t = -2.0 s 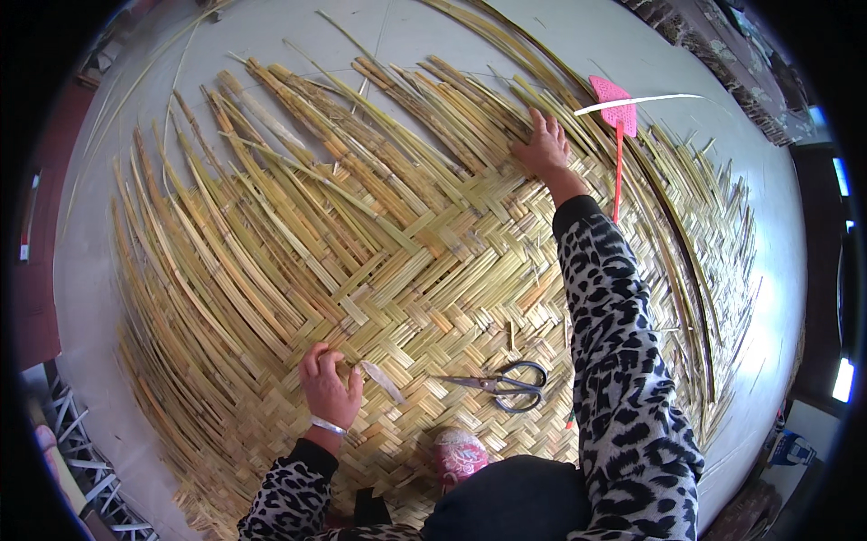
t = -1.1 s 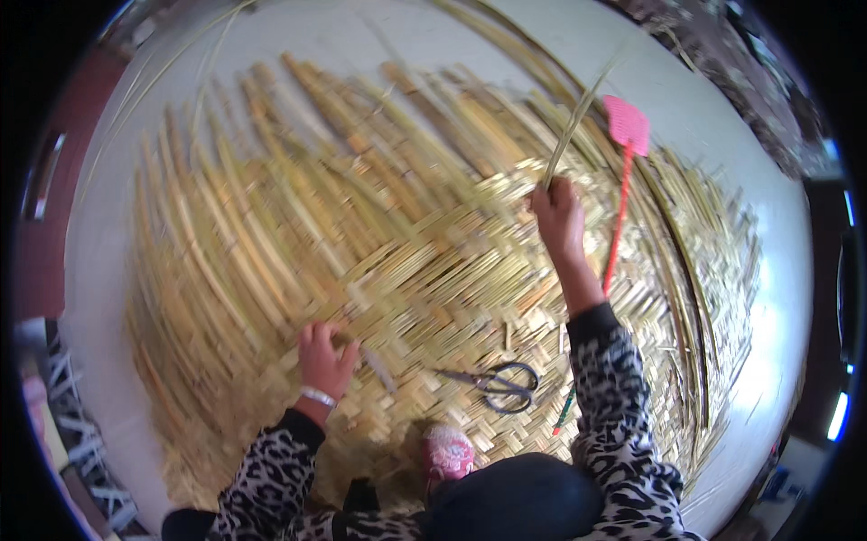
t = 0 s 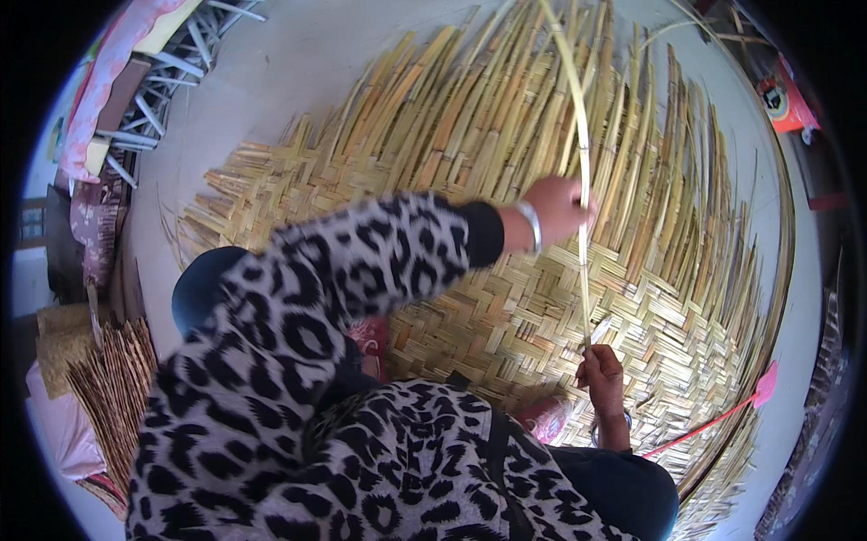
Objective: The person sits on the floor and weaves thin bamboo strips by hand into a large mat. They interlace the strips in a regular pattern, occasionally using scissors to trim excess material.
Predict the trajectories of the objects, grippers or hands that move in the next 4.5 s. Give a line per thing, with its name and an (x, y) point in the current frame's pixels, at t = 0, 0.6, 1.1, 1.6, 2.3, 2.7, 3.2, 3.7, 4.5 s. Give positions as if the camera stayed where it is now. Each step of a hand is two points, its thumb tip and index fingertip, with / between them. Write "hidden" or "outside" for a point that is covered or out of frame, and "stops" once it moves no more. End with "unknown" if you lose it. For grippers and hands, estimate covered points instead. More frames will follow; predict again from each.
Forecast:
long thin bamboo strip: (584, 156) (290, 231) (384, 212) (386, 216) (530, 306) stops
left hand: (588, 213)/(588, 210) (218, 200)/(226, 203) (248, 321)/(255, 337) (240, 325)/(236, 334) (292, 96)/(292, 92) (501, 165)/(509, 159) (582, 175)/(589, 175) (626, 214)/(626, 210) (608, 237)/(604, 236)
right hand: (587, 353)/(583, 354) (628, 351)/(628, 356) (664, 360)/(666, 365) (654, 373)/(653, 374) (597, 418)/(606, 407) (546, 498)/(557, 502) (425, 534)/outside outside outside

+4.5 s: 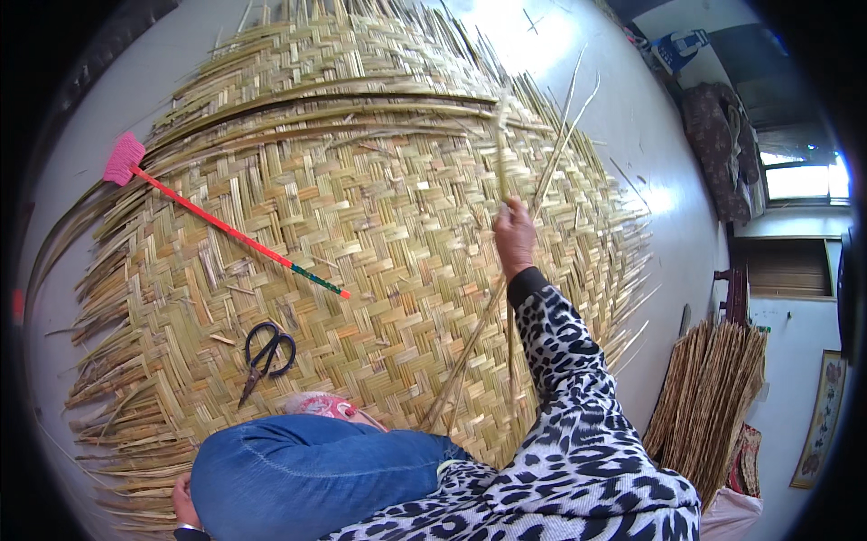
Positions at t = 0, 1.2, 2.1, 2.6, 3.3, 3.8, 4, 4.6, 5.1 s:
long split bamboo strip: (508, 250) (183, 534) (210, 521) (194, 496) (183, 483) (194, 491) (165, 503) outside hidden
left hand: (193, 480)/(195, 475) outside (235, 530)/(244, 532) outside outside outside outside (217, 524)/(219, 523) (211, 522)/(216, 523)
right hand: (499, 209)/(501, 202) (203, 507)/(191, 504) (170, 459)/(178, 463) (151, 418)/(155, 422) (140, 377)/(142, 382) (132, 353)/(136, 349) (113, 349)/(121, 355) (163, 462)/(161, 448) (163, 477)/(162, 461)

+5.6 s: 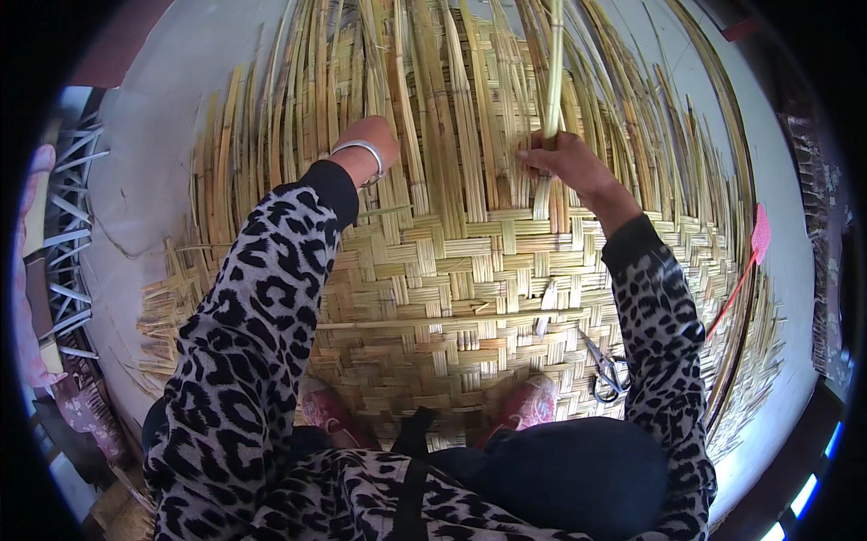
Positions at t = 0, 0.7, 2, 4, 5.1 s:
long split bamboo strip: hidden hidden (435, 110) (470, 158) (443, 176)
left hand: (387, 143)/(377, 151) (373, 129)/(381, 137) (404, 154)/(403, 163) (368, 177)/(352, 175) (377, 191)/(361, 194)
right hand: (519, 153)/(526, 162) (545, 84)/(512, 103) (463, 72)/(454, 83) (554, 162)/(551, 158) (594, 173)/(586, 172)

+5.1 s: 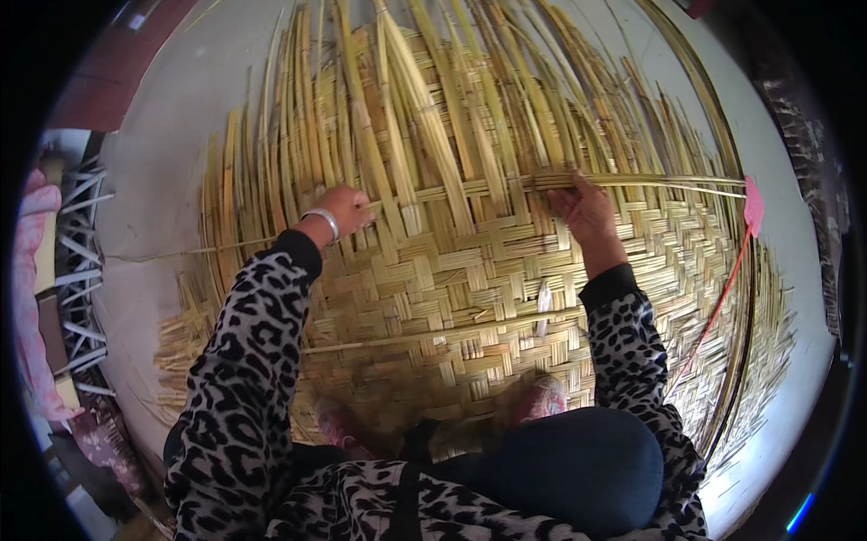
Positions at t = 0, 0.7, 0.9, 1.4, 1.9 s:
long split bamboo strip: (431, 195) (438, 215) stops
left hand: (371, 216)/(357, 220) (382, 233)/(368, 231) (381, 225)/(369, 222) (384, 232)/(371, 232) (392, 229)/(386, 218)

